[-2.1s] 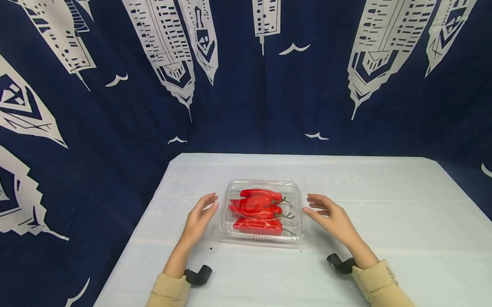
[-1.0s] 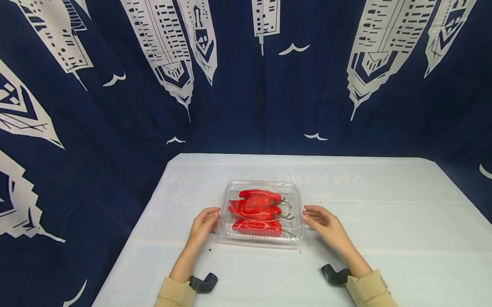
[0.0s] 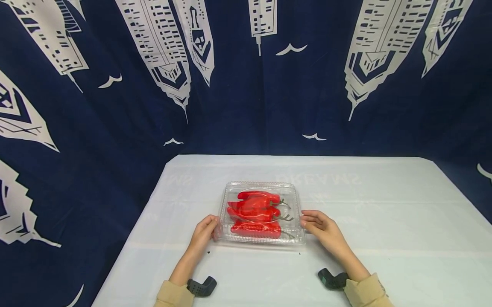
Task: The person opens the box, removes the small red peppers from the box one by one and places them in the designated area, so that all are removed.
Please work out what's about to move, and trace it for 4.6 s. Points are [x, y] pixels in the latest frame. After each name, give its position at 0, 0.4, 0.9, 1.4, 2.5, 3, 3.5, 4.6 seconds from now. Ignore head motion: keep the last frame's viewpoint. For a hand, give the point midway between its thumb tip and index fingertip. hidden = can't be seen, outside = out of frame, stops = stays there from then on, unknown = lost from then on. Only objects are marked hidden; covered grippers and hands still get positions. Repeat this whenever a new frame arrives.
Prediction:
right hand: [307, 218] [307, 219] [307, 222] [308, 225] [306, 230] [305, 233] [304, 235] [303, 230]

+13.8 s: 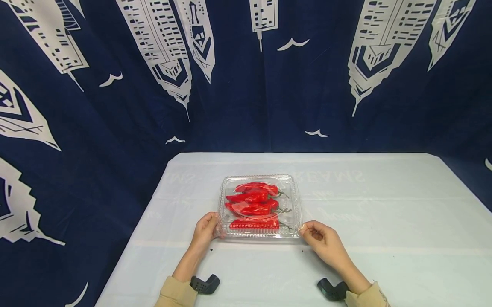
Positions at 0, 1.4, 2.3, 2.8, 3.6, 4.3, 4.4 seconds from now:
right hand: [306, 232] [308, 231] [309, 228] [309, 223] [313, 206] [313, 184] [313, 181]

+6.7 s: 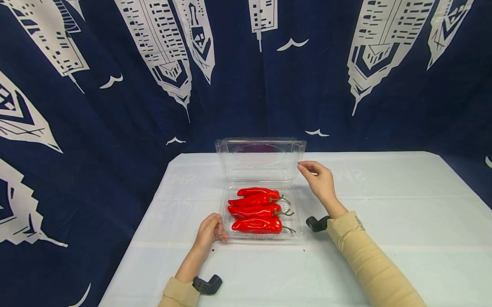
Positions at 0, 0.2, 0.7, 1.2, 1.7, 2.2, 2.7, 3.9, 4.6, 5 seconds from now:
right hand: [305, 165] [305, 165] [304, 165] [302, 169] [301, 171] [301, 172] [300, 174] [304, 178] [310, 180] [303, 186]

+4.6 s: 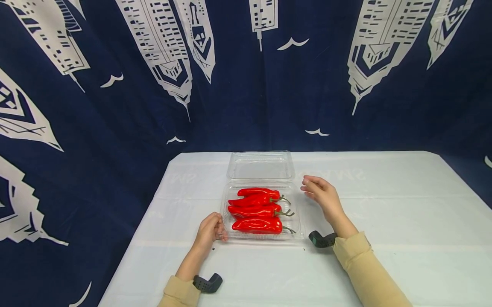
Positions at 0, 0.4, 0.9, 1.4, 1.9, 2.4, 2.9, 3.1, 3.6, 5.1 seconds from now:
right hand: [310, 179] [303, 186] [296, 196] [285, 209] [278, 218] [277, 223] [277, 225] stops

